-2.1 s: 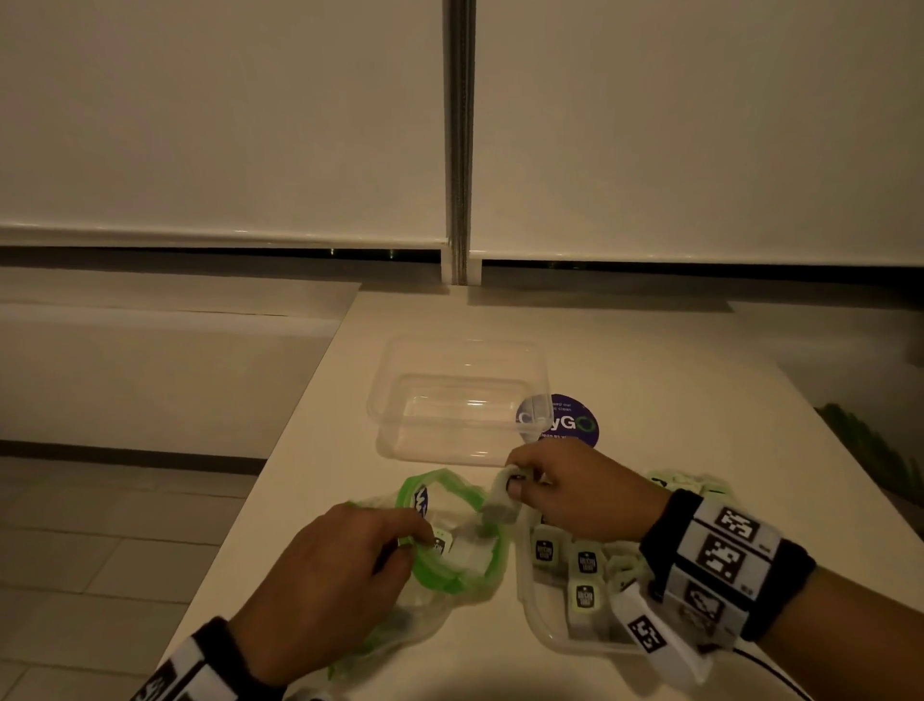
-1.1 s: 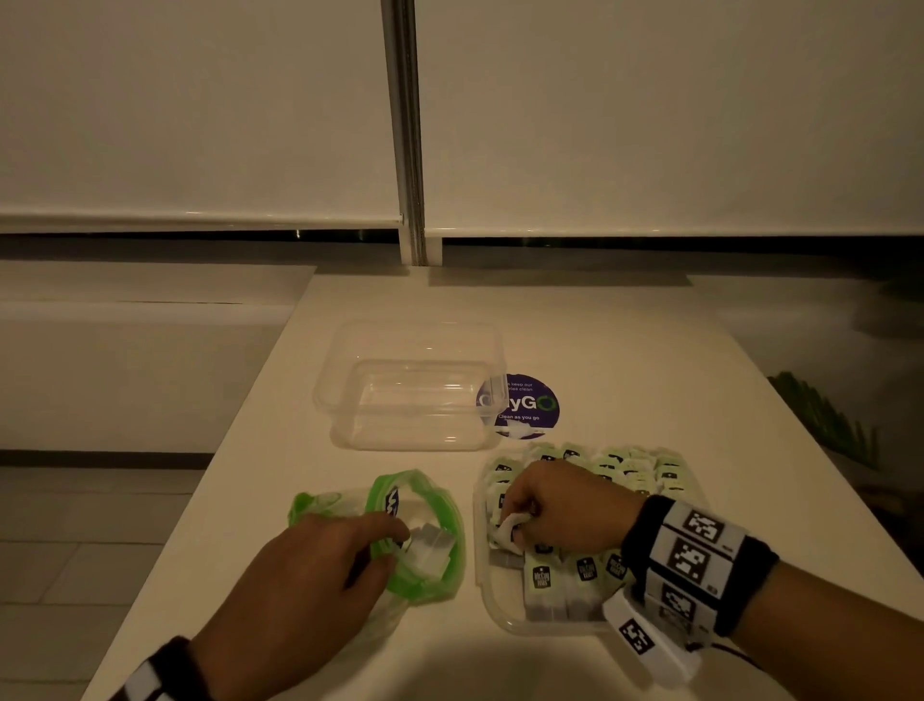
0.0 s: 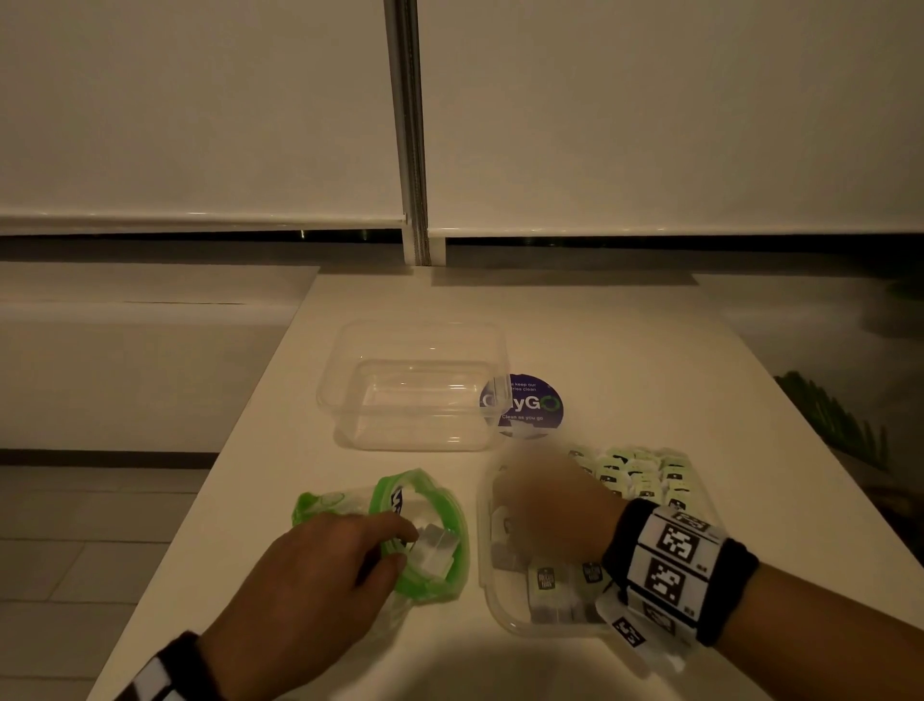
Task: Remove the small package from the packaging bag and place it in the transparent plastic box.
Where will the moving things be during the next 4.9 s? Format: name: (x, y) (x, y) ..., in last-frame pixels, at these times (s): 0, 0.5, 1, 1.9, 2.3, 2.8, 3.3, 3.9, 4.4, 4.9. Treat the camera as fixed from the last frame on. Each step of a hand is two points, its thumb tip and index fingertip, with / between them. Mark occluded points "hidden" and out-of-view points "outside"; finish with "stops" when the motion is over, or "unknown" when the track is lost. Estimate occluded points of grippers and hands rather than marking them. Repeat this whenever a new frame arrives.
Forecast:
green and clear zip bag: (401, 549) (371, 556) (351, 570) (396, 547) stops
tea bag with green tag: (433, 549) (401, 561) (389, 564) (497, 533) (522, 556) (521, 565) (519, 565) (513, 572) stops
left hand: (412, 552)/(429, 532) (381, 572)/(392, 587) (357, 594)/(384, 592) (499, 501)/(512, 496) (516, 531)/(525, 526) (507, 541)/(512, 539) (508, 529)/(509, 519) (506, 517)/(521, 510) (500, 511)/(518, 501) (508, 497)/(515, 493)
right hand: (507, 533)/(500, 507) (411, 593)/(430, 568) (417, 560)/(428, 564) (502, 497)/(495, 509) (578, 585)/(515, 568) (576, 597)/(530, 590) (578, 592)/(519, 585) (578, 597)/(525, 589) (577, 599)/(524, 586) (580, 599)/(534, 591)

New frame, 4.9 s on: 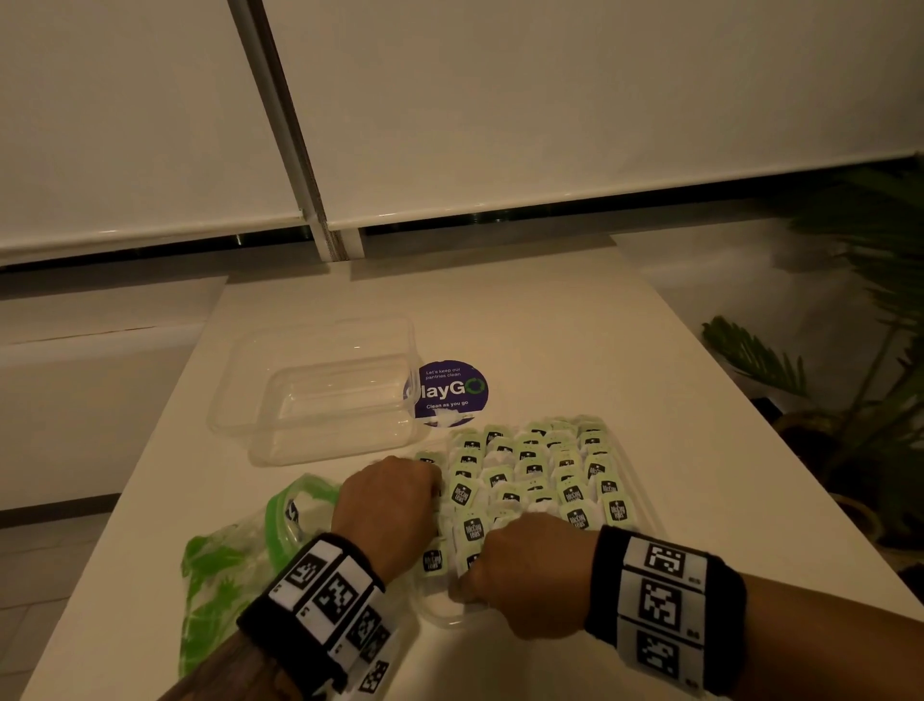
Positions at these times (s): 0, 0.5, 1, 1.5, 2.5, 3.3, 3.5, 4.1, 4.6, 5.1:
green and clear zip bag: (248, 564) (248, 564) (248, 564) (173, 652) (175, 667) (186, 657) stops
tea bag with green tag: hidden hidden hidden (302, 596) (308, 588) (276, 426) (307, 498) (440, 509) (460, 500) (483, 463)
left hand: (426, 491)/(436, 485) (431, 483)/(442, 477) (313, 498)/(277, 463) (239, 545)/(241, 515) (254, 555)/(255, 518) (286, 554)/(276, 508) (386, 533)/(355, 447) (446, 509)/(469, 499) (462, 499)/(482, 485) (480, 462)/(509, 470)
right hand: (499, 582)/(458, 581) (510, 571)/(442, 576) (438, 491)/(410, 480) (316, 557)/(294, 552) (316, 559)/(329, 554) (304, 403)/(306, 426) (315, 355)/(311, 377) (511, 319)/(495, 326) (437, 447)/(435, 460) (451, 419)/(448, 437)

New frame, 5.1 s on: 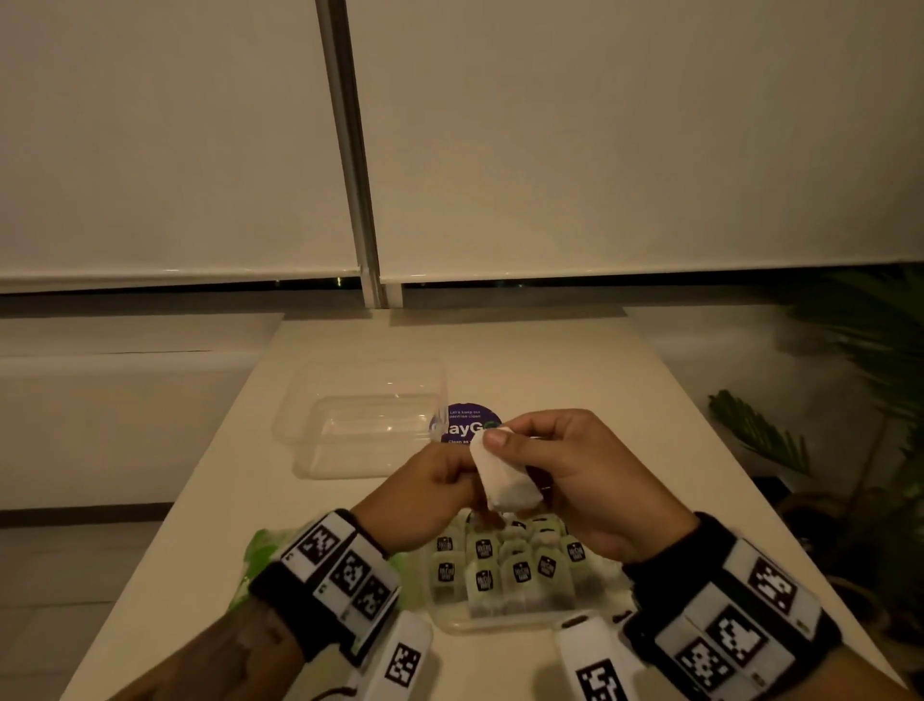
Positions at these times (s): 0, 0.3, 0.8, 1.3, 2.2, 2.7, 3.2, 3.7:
tea bag with green tag: (504, 471) (559, 461) (492, 539) (489, 413) (483, 483) (486, 483) (462, 490) (457, 583)
left hand: (499, 478)/(522, 485) (445, 474)/(444, 483) (470, 373)/(474, 352) (476, 546)/(449, 463) (445, 443)/(473, 424) (461, 460)/(480, 453) (462, 457)/(460, 440) (457, 570)/(463, 562)
right hand: (484, 434)/(479, 449) (537, 427)/(523, 435) (468, 498)/(468, 509) (494, 379)/(484, 388) (457, 449)/(452, 457) (468, 453)/(460, 455) (465, 465)/(454, 459) (493, 564)/(475, 560)

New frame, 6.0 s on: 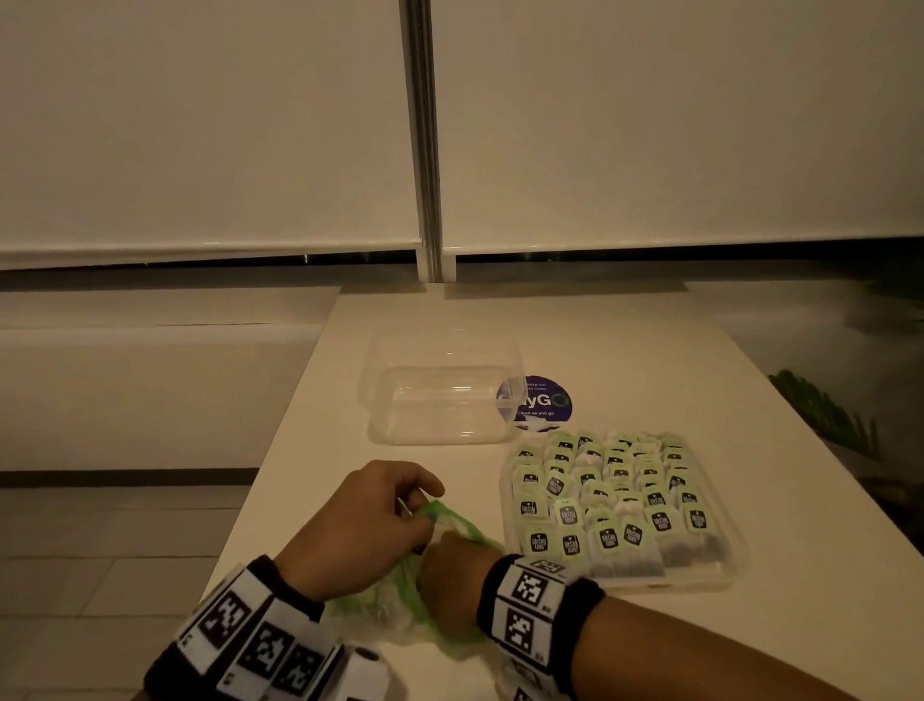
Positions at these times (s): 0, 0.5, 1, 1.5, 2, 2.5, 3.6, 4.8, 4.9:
green and clear zip bag: (397, 590) (397, 566) (423, 524) stops
tea bag with green tag: hidden (444, 536) (573, 453) (583, 456) (587, 450) (585, 473) (638, 509) (668, 546) (664, 550)
left hand: (425, 521)/(448, 495) (411, 486)/(421, 463) (533, 446)/(527, 458) (577, 447)/(583, 453) (599, 462)/(603, 465) (608, 474)/(607, 466) (644, 485)/(637, 471) (657, 526)/(677, 520) (652, 533)/(674, 533)

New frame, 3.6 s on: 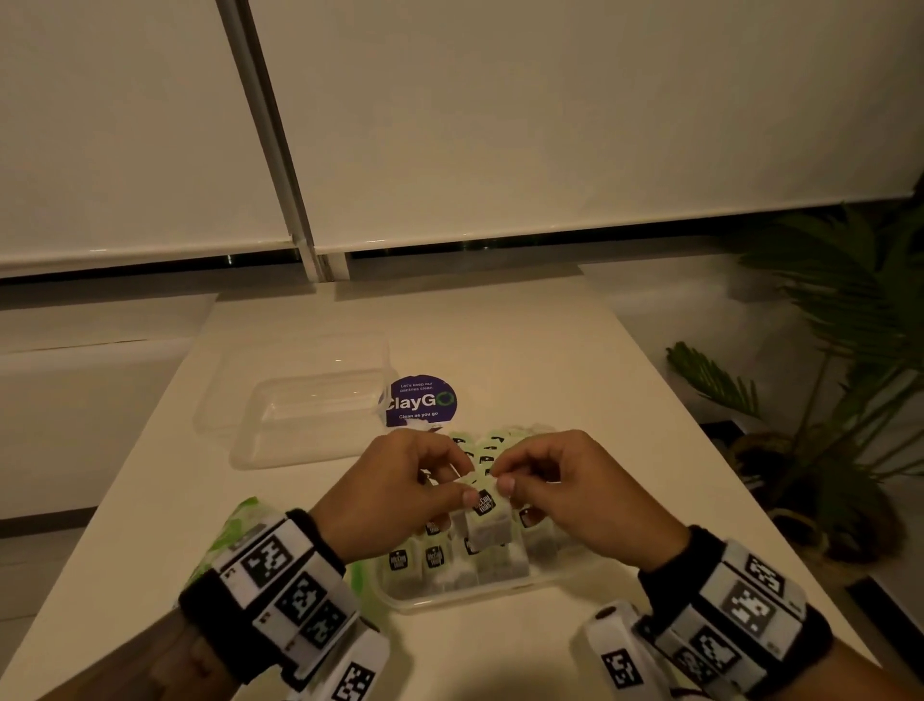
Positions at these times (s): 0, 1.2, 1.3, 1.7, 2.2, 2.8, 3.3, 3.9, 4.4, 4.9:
green and clear zip bag: (267, 556) (267, 556) (267, 556) (267, 556) (267, 556) (267, 556) (267, 556) (276, 608) (275, 605) (257, 603)
tea bag with green tag: (487, 515) (541, 539) (537, 544) (539, 539) stops
left hand: (479, 493)/(473, 478) (522, 523)/(544, 514) (517, 532)/(541, 528) (535, 509)/(550, 499) (553, 544)/(542, 518) (520, 490)/(506, 476) (191, 514)/(166, 527) (209, 573)/(220, 582) (211, 578)/(218, 581) (189, 579)/(193, 582)
right hand: (501, 483)/(492, 481) (585, 499)/(564, 502) (588, 504)/(564, 504) (581, 500)/(564, 500) (567, 534)/(548, 491) (574, 521)/(563, 491) (318, 564)/(296, 561) (206, 621)/(190, 656) (246, 613)/(222, 635) (263, 589)/(278, 595)

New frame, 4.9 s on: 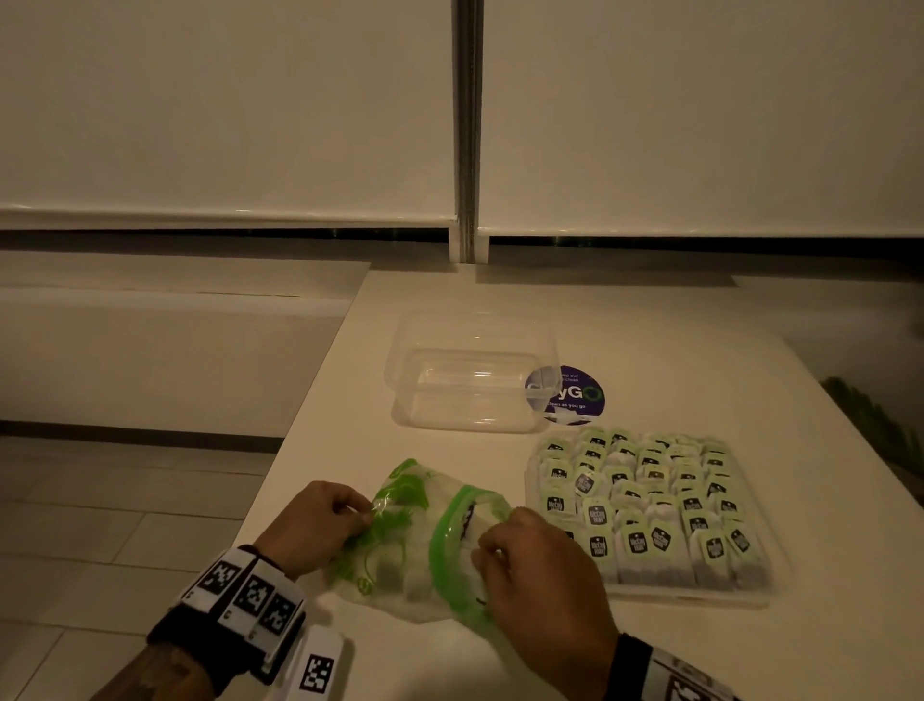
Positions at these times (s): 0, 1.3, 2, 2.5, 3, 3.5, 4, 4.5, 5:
green and clear zip bag: (422, 549) (572, 527) stops
bunch of tea bags: hidden (673, 476) (652, 512) (672, 543) (680, 549) (731, 485) (725, 509) (719, 512) (712, 510)
tea bag with green tag: hidden hidden (642, 457) (655, 489) (649, 485) (611, 499) (581, 540) hidden hidden
left hand: (372, 513)/(374, 517) (637, 482)/(655, 460) (645, 418)/(622, 425) (623, 450)/(663, 442) (621, 450)/(643, 449) (607, 481)/(608, 486) (597, 537)/(579, 537) (621, 544)/(630, 538) (607, 547)/(599, 544)
right hand: (468, 538)/(471, 547) (691, 417)/(629, 454) (651, 460)/(625, 472) (667, 485)/(628, 496) (672, 534)/(619, 484) (718, 484)/(706, 438) (713, 512)/(703, 455) (706, 515)/(699, 460) (698, 515)/(693, 459)

